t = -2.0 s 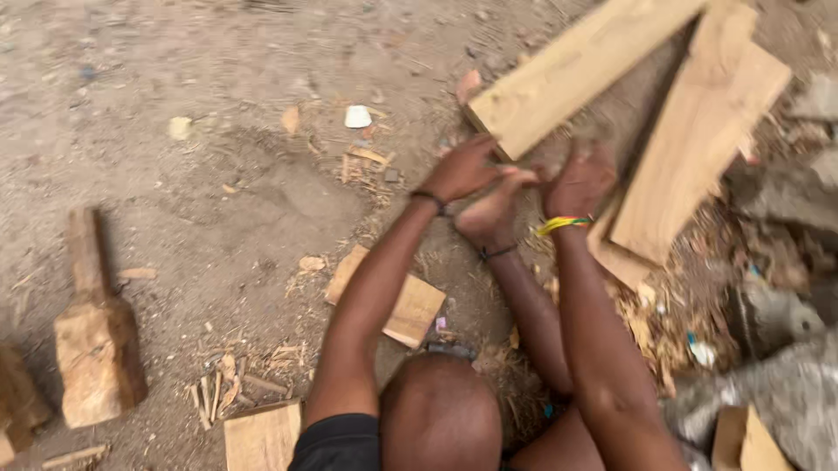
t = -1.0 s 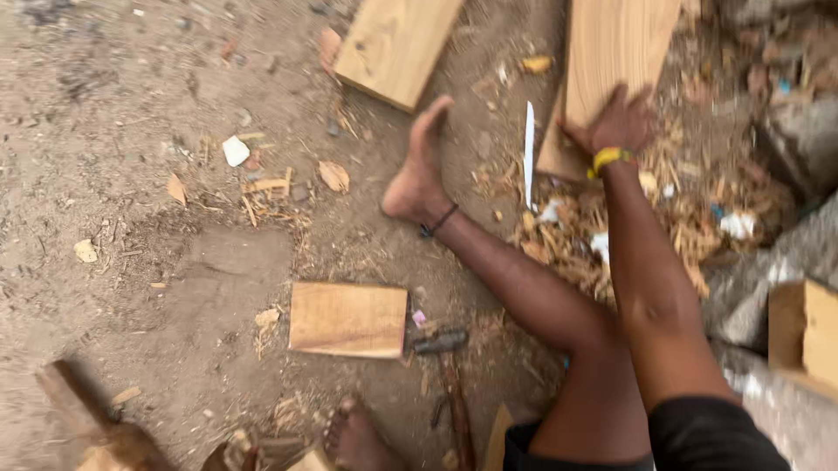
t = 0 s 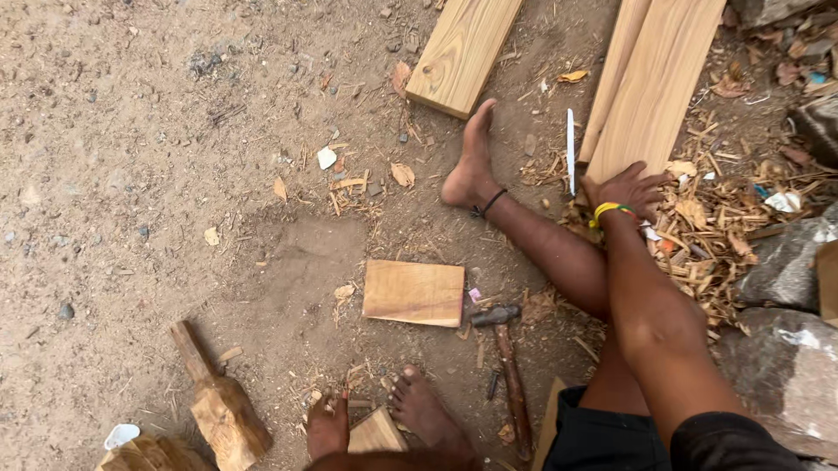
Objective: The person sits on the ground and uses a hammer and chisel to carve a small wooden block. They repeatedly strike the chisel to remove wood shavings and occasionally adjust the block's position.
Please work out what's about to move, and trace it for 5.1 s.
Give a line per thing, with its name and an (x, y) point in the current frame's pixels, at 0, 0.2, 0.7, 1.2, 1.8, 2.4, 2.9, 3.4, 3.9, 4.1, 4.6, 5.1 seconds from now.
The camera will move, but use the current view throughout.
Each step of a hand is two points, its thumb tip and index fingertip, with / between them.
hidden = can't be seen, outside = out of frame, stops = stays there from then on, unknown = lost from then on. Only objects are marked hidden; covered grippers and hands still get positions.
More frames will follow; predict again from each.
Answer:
long wooden plank with angled end: hidden hidden outside outside outside outside outside outside outside (307, 456) (366, 470) outside
wide wooden plank: (659, 79) (648, 75) (657, 42) (619, 75) hidden hidden hidden hidden (686, 98) stops
left hand: (346, 389)/(327, 392) (341, 424)/(328, 430) (340, 414)/(322, 415) (342, 411)/(322, 416) (211, 463)/(124, 470) outside outside/(259, 450) outside outside outside outside outside
right hand: (581, 179)/(647, 163) (588, 147)/(656, 125) (600, 124)/(661, 103) (552, 125)/(593, 97) (441, 166)/(469, 123) (432, 172)/(447, 142) (302, 333)/(301, 337) (322, 344)/(330, 328) (424, 267)/(436, 267) (447, 188)/(504, 121) (485, 237)/(478, 238) (583, 332)/(573, 323)

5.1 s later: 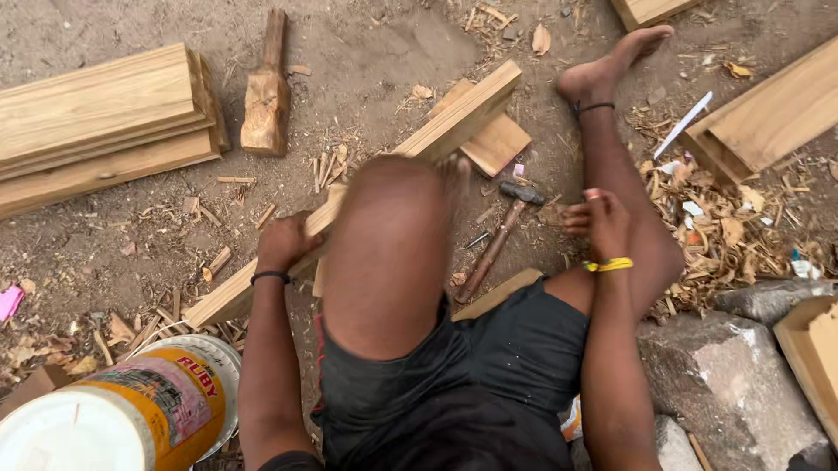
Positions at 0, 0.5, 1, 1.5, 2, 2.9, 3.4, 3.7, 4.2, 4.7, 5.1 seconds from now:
long wooden plank with angled end: (330, 216) (391, 241) (408, 225) (411, 197) (399, 218) (432, 215) stops
metal hammer with wooden handle: (498, 239) (498, 239) (498, 239) (498, 239) (498, 239) (498, 239) (498, 239) (498, 239) (524, 262) (536, 261) (547, 260)
small metal chisel: (477, 239) (477, 239) (477, 239) (476, 236) (521, 202) (502, 267) (519, 236) (513, 213) (504, 138) (536, 119) (528, 114)
left hand: (326, 239)/(309, 221) (364, 303)/(350, 285) (356, 312)/(344, 299) (353, 286)/(350, 275) (327, 289)/(323, 280) (508, 288)/(515, 247) (531, 251)/(530, 242) (520, 218)/(519, 212) (521, 130)/(523, 122) (551, 110)/(550, 103) (541, 107)/(546, 98)
right hand: (591, 195)/(585, 196) (531, 231)/(543, 218) (501, 247)/(491, 238) (483, 232)/(481, 228) (520, 208)/(522, 194) (530, 265)/(533, 269) (532, 235)/(539, 244) (534, 207)/(529, 218) (522, 239)/(548, 240) (541, 224)/(543, 234) (536, 246)/(539, 249)

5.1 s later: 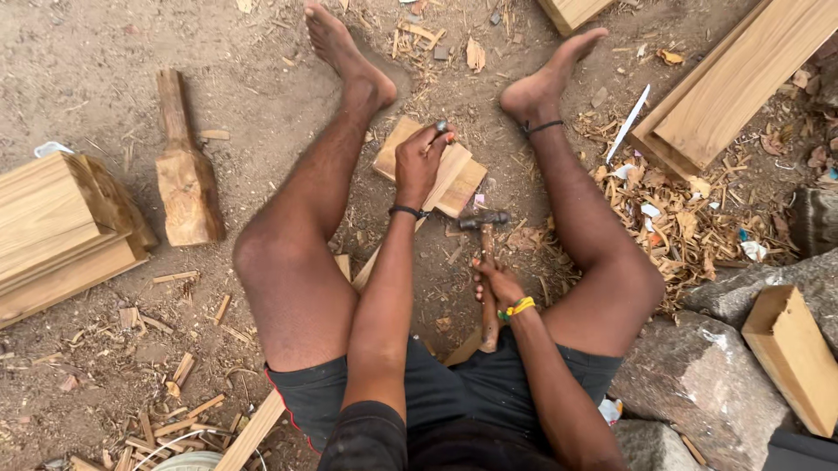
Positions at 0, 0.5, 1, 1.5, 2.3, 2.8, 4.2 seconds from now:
metal hammer with wooden handle: (488, 268) (592, 205) (543, 255) (700, 166) (643, 169) (524, 191) (610, 186)
small metal chisel: (436, 133) (455, 139) (454, 133) (460, 131) (456, 133) (466, 142) (454, 141)
left hand: (449, 137)/(451, 126) (461, 144)/(457, 137) (462, 137)/(459, 132) (462, 138)/(464, 125) (464, 139)/(461, 132) (465, 146)/(467, 138) (457, 147)/(459, 137)
right hand: (475, 264)/(479, 264) (553, 246)/(561, 221) (517, 308)/(519, 304) (599, 232)/(622, 226) (574, 242)/(590, 233) (534, 242)/(554, 231) (555, 256)/(569, 249)

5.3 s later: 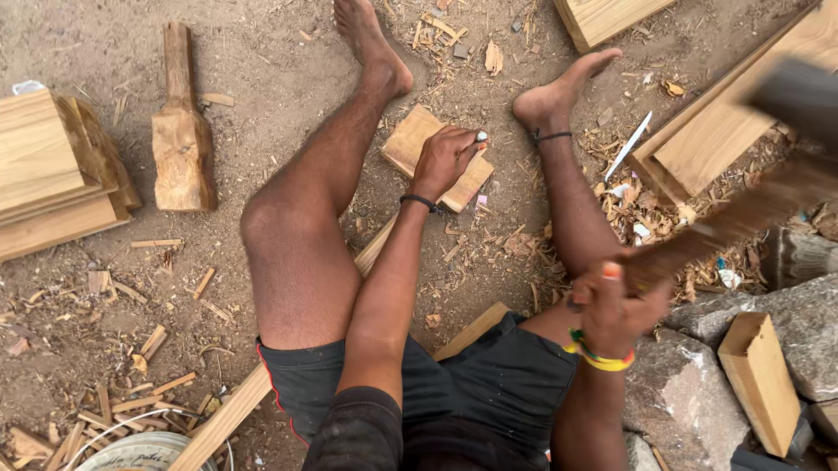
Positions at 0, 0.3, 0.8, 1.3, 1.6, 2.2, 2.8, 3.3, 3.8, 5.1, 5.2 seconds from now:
metal hammer with wooden handle: (746, 209) (743, 255) (583, 200) (656, 193) (537, 197) (737, 236) (538, 189) (727, 192) (744, 266) (573, 187) (528, 187)
right hand: (614, 261)/(629, 252) (631, 257)/(645, 248) (545, 260)/(560, 266) (583, 253)/(605, 248) (525, 260)/(543, 266) (635, 260)/(645, 255) (525, 250)/(539, 251) (624, 248)/(633, 247) (679, 259)/(686, 258) (547, 239)/(566, 244) (523, 247)/(542, 247)

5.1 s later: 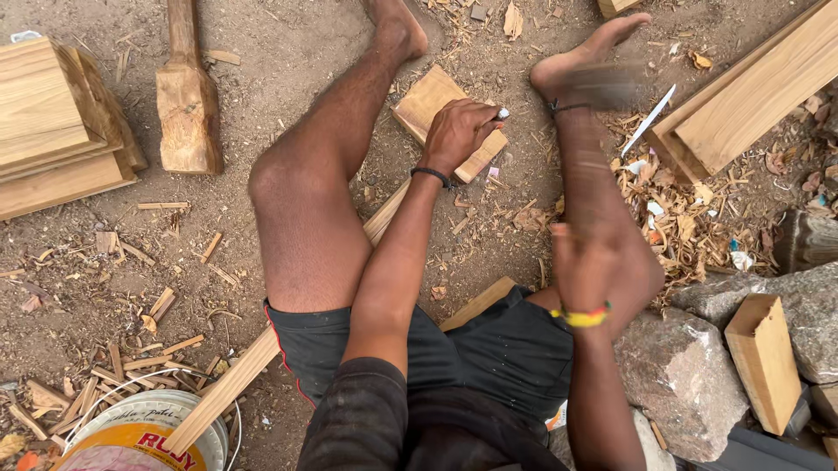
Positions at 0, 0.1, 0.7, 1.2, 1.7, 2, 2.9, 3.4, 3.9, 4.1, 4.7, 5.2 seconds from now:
metal hammer with wooden handle: (589, 170) (542, 169) (775, 281) (539, 167) (769, 278) (694, 176) (774, 302) (541, 164) (578, 182) (663, 173) (805, 301) (532, 161)
small metal chisel: (498, 116) (490, 119) (477, 108) (480, 115) (485, 114) (492, 107) (499, 110) (486, 122) (472, 99) (477, 106) stops
left hand: (498, 124)/(495, 113) (494, 122)/(496, 115) (479, 116)/(480, 108) (480, 121)/(483, 110) (488, 120)/(487, 111) (492, 113)/(493, 102) (502, 120)/(500, 110) (493, 129)/(491, 117) (481, 107)/(481, 99) (481, 114)/(482, 104) stops
right hand: (559, 223)/(578, 229) (534, 230)/(554, 231) (739, 261)/(742, 244) (527, 230)/(546, 230) (689, 265)/(687, 242) (585, 218)/(595, 228) (750, 308)/(751, 263) (530, 226)/(547, 231) (539, 236)/(549, 245) (575, 231)/(591, 231) (775, 277)/(787, 263) (533, 227)/(553, 221)

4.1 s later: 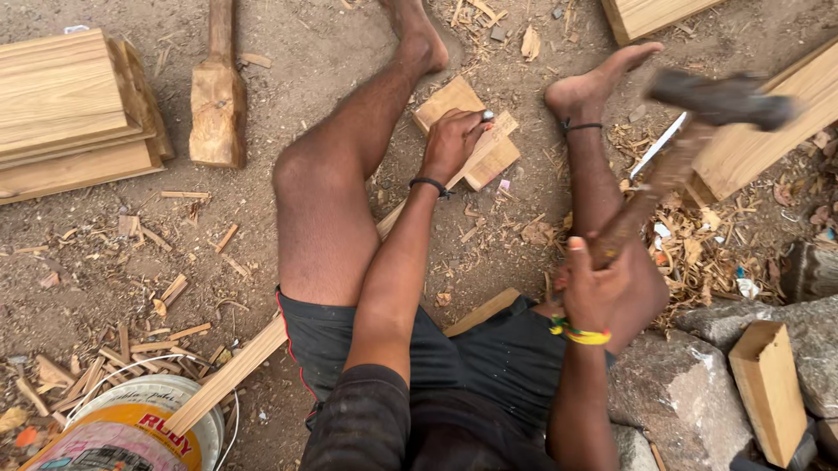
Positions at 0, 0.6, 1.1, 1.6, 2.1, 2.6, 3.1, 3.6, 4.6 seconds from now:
metal hammer with wooden handle: (661, 183) (795, 298) (535, 173) (778, 257) (531, 203) (745, 188) (596, 168) (622, 190) (563, 176)
small metal chisel: (483, 119) (488, 122) (486, 125) (489, 122) (482, 135) (482, 126) (503, 127) (480, 119) (479, 120)
left hand: (486, 127)/(488, 118) (489, 130)/(489, 122) (489, 128)/(493, 121) (490, 128)/(492, 118) (495, 136)/(498, 126) (485, 133)/(485, 126) (502, 133)/(506, 121) (480, 125)/(484, 115) (481, 126)/(482, 116)
right hand: (575, 238)/(591, 240) (765, 275)/(776, 261) (535, 236)/(555, 231) (689, 234)/(721, 230) (540, 251)/(565, 228) (620, 229)/(636, 229) (566, 219)/(575, 235) (555, 250)/(569, 248) (525, 244)/(541, 240)

